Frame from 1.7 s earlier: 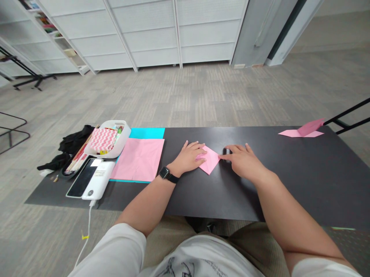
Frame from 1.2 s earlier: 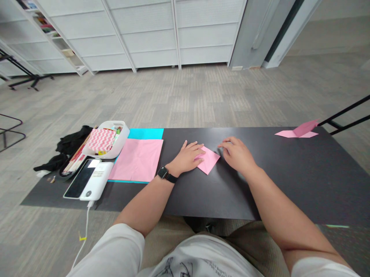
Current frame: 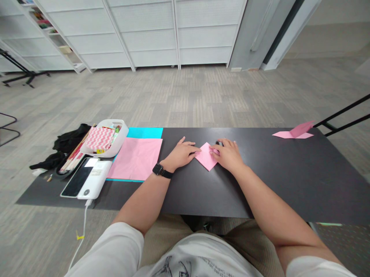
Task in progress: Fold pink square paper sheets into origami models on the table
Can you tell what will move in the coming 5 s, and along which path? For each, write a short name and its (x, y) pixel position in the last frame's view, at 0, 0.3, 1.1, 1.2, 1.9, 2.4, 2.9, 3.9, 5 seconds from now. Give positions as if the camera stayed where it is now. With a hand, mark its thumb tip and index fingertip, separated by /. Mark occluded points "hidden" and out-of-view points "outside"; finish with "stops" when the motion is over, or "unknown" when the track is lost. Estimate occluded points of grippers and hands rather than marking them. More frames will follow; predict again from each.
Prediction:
pink origami paper folded into a small square: (207, 156) (207, 156) (201, 150) (200, 150) (203, 153) (204, 154) (205, 154) (205, 154) (202, 151)
left hand: (197, 154)/(202, 152) (196, 147)/(201, 142) (192, 153)/(202, 152) (193, 152)/(202, 152) (197, 159)/(206, 158) (198, 160)/(206, 159) (200, 160)/(205, 159) (205, 161)/(204, 159) (203, 159)/(205, 154)

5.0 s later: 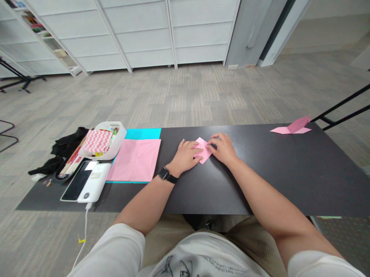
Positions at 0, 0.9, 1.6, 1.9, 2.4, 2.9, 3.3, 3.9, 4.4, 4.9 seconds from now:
left hand: (202, 158)/(204, 153) (199, 153)/(204, 149) (200, 156)/(204, 150) (204, 159)/(204, 149) (206, 165)/(205, 148) (206, 165)/(206, 149) (206, 165)/(206, 148) (196, 149)/(198, 141) (192, 149)/(198, 146) (195, 149)/(198, 147)
right hand: (209, 146)/(207, 146) (208, 146)/(208, 147) (204, 161)/(207, 148) (209, 152)/(208, 148) (206, 155)/(209, 139) (209, 145)/(215, 134) (213, 142)/(215, 134) (210, 148)/(206, 146) (213, 146)/(207, 144) (210, 150)/(205, 149)

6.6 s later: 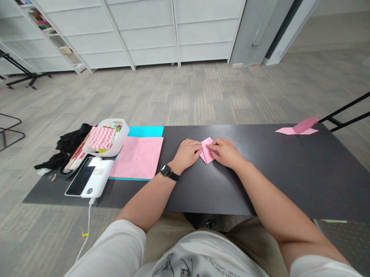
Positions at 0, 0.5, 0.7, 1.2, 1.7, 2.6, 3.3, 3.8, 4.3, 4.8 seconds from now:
left hand: (201, 151)/(205, 150) (202, 152)/(206, 152) (202, 155)/(206, 155) (204, 162)/(207, 164) (205, 165)/(206, 167) (205, 157)/(203, 141) (200, 147)/(198, 138) (201, 150)/(203, 146) (204, 154)/(207, 152) (207, 157)/(212, 155)
right hand: (211, 152)/(205, 148) (211, 151)/(205, 147) (211, 151)/(205, 147) (209, 151)/(205, 147) (207, 152)/(206, 148) (207, 154)/(204, 148) (207, 154)/(204, 148) (208, 154)/(206, 146) (213, 148)/(212, 140) (213, 148)/(210, 144)

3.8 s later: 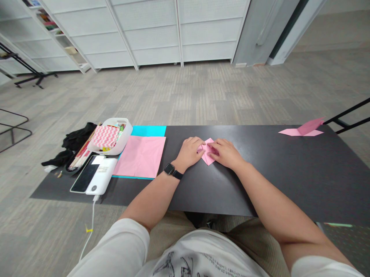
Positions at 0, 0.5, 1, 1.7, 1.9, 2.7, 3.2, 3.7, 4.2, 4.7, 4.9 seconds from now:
pink origami paper folded into a small square: (208, 151) (209, 151) (210, 152) (213, 156) stops
left hand: (203, 150)/(205, 146) (206, 154)/(209, 152) (208, 157)/(214, 155) (208, 161)/(213, 163) (209, 161)/(213, 161) (208, 159)/(208, 155) (208, 159)/(212, 154) stops
right hand: (209, 154)/(208, 146) (215, 148)/(214, 141) (215, 148)/(212, 144) (216, 148)/(213, 141) (216, 149)/(213, 148) (217, 150)/(212, 151) (218, 151)/(210, 150) (217, 150)/(209, 149) (224, 148)/(217, 150) (220, 149)/(211, 149) (219, 150)/(211, 150)

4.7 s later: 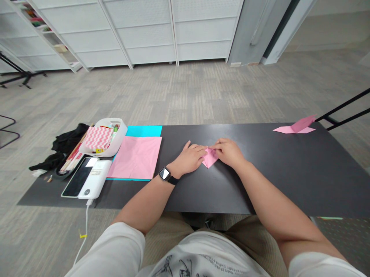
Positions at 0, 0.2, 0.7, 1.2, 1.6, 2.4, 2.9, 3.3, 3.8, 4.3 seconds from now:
left hand: (203, 158)/(209, 156) (204, 158)/(209, 156) (198, 150)/(201, 151) (203, 153)/(201, 153) (202, 154)/(202, 152) (199, 152)/(205, 147) (200, 145)/(202, 145) (200, 152)/(204, 150) (206, 161)/(205, 150) (203, 159)/(205, 155)
right hand: (217, 148)/(208, 148) (216, 149)/(208, 149) (216, 149)/(208, 149) (211, 152)/(208, 150) (210, 145)/(209, 143) (211, 146)/(214, 149) (212, 149)/(209, 148) (212, 148)/(208, 145) (210, 157)/(206, 150) (213, 160)/(207, 151)

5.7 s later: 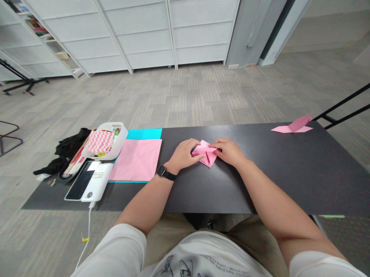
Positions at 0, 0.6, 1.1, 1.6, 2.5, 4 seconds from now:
pink origami paper folded into a small square: (205, 153) (205, 156) (209, 155) (212, 155) (206, 147) (206, 145)
left hand: (203, 156)/(201, 147) (195, 153)/(200, 147) (200, 150)/(202, 146) (203, 153)/(208, 144) (191, 145)/(192, 141) (202, 153)/(196, 151)
right hand: (215, 149)/(207, 148) (212, 150)/(207, 150) (214, 148)/(211, 150) (215, 148)/(209, 146) (213, 150)/(211, 151) (210, 146)/(218, 127)

